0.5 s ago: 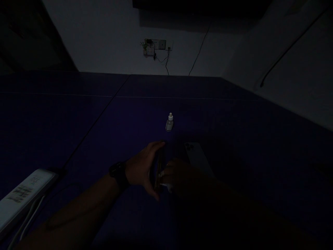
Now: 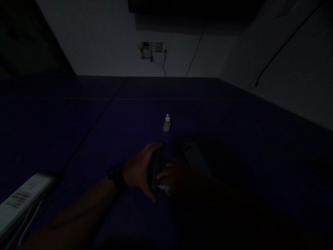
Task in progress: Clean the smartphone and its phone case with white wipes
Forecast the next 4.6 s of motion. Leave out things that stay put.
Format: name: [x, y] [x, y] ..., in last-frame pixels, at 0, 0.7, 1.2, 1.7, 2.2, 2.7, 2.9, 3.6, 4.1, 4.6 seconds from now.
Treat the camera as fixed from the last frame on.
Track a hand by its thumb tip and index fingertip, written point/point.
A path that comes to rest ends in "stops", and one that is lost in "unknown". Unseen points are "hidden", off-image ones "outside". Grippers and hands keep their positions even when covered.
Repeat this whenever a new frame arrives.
translucent phone case: [155, 170] [155, 165] [155, 160] [154, 156] stops
white wipe: [165, 188] [167, 181] [167, 157] [165, 162] [165, 164] [165, 170] stops
left hand: [152, 211]/[162, 145] [158, 190]/[160, 142] unknown
right hand: [166, 188]/[158, 188] [162, 182]/[155, 175] [171, 162]/[164, 156] [166, 163]/[159, 161] [164, 162]/[160, 162] [163, 164]/[161, 167] [163, 163]/[161, 166] [164, 164]/[161, 166] [165, 164]/[161, 164] [165, 163]/[160, 163]

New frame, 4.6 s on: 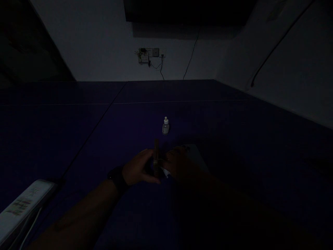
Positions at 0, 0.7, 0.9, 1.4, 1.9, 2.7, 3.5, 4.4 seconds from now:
white wipe: [166, 171] [167, 179] [166, 173] [165, 174] [166, 178] [167, 178] [167, 187] [168, 186]
right hand: [165, 166]/[160, 165] [166, 176]/[161, 173] [166, 170]/[159, 167] [166, 172]/[158, 169] [168, 177]/[160, 173] [169, 177]/[159, 172] [168, 186]/[158, 184] [168, 186]/[159, 183]

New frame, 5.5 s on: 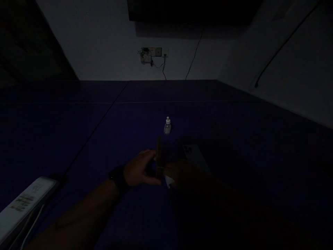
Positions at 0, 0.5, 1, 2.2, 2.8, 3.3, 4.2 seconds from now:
translucent phone case: [159, 159] [160, 158] [159, 164] [158, 171] [158, 171] [159, 171] [157, 173]
white wipe: [169, 181] [164, 188] hidden [167, 183] [167, 196] [167, 197] [167, 177]
left hand: [163, 187]/[163, 158] [160, 178]/[159, 146] [159, 179]/[167, 155] [157, 212]/[166, 154] stops
right hand: [170, 184]/[162, 178] [167, 195]/[153, 190] unknown

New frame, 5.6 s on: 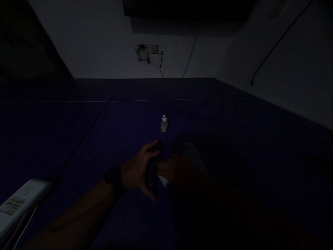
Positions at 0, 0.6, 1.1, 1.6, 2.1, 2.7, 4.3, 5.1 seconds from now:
translucent phone case: [152, 171] [152, 169] [153, 172] [152, 172] [152, 172] [152, 171] [150, 165] [151, 159]
white wipe: [163, 180] [163, 187] [162, 172] [163, 179] [162, 164] [162, 161] [162, 176] [164, 171]
left hand: [153, 207]/[161, 152] [154, 205]/[161, 151] [153, 209]/[162, 154] [152, 208]/[161, 153] [153, 207]/[160, 153] [153, 207]/[160, 152] [151, 205]/[157, 149] [144, 191]/[154, 142]
right hand: [161, 174]/[156, 173] [160, 183]/[154, 181] [161, 169]/[156, 168] [160, 174]/[155, 173] [162, 159]/[155, 157] [162, 159]/[156, 157] [160, 172]/[152, 170] [156, 175]/[154, 170]

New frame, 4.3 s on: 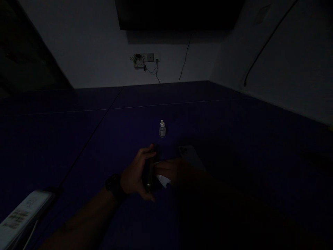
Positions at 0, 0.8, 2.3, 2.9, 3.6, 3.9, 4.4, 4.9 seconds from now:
translucent phone case: [150, 170] [151, 164] [153, 162] stops
white wipe: [163, 180] [165, 175] [164, 181] [165, 182] [166, 188] [165, 176] [165, 180] [165, 181]
left hand: [153, 210]/[156, 154] [144, 196]/[153, 147] [157, 188]/[156, 155] stops
right hand: [161, 176]/[153, 175] [156, 180]/[155, 175] [161, 178]/[158, 177] [161, 176]/[157, 177] [161, 181]/[157, 182] [162, 173]/[157, 173] [161, 175]/[157, 175] [162, 174]/[158, 176]

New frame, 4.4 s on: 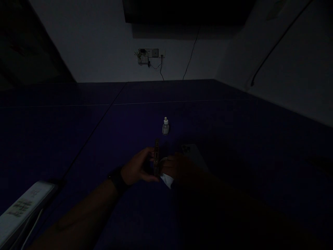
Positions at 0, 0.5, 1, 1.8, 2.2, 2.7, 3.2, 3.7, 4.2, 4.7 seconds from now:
translucent phone case: [157, 159] [156, 158] [155, 159] [152, 154] [152, 154] [150, 152] [151, 154] [152, 157] [154, 159] [155, 159]
white wipe: [166, 178] [166, 178] [167, 174] [165, 165] [165, 171] [163, 168] [162, 179] [164, 190] [167, 193] [167, 186]
left hand: [160, 185]/[159, 152] [160, 185]/[159, 152] [158, 186]/[158, 154] [155, 179]/[157, 149] [154, 177]/[157, 152] [152, 168]/[156, 151] [151, 162]/[158, 155] [152, 176]/[149, 137] [160, 196]/[162, 148] [160, 196]/[163, 152]
right hand: [163, 172]/[159, 172] [164, 172]/[160, 173] [165, 173]/[158, 172] [165, 170]/[160, 170] [163, 173]/[157, 172] [162, 168]/[159, 168] [158, 175]/[155, 174] [160, 185]/[155, 183] [163, 187]/[159, 186] [164, 184]/[158, 183]

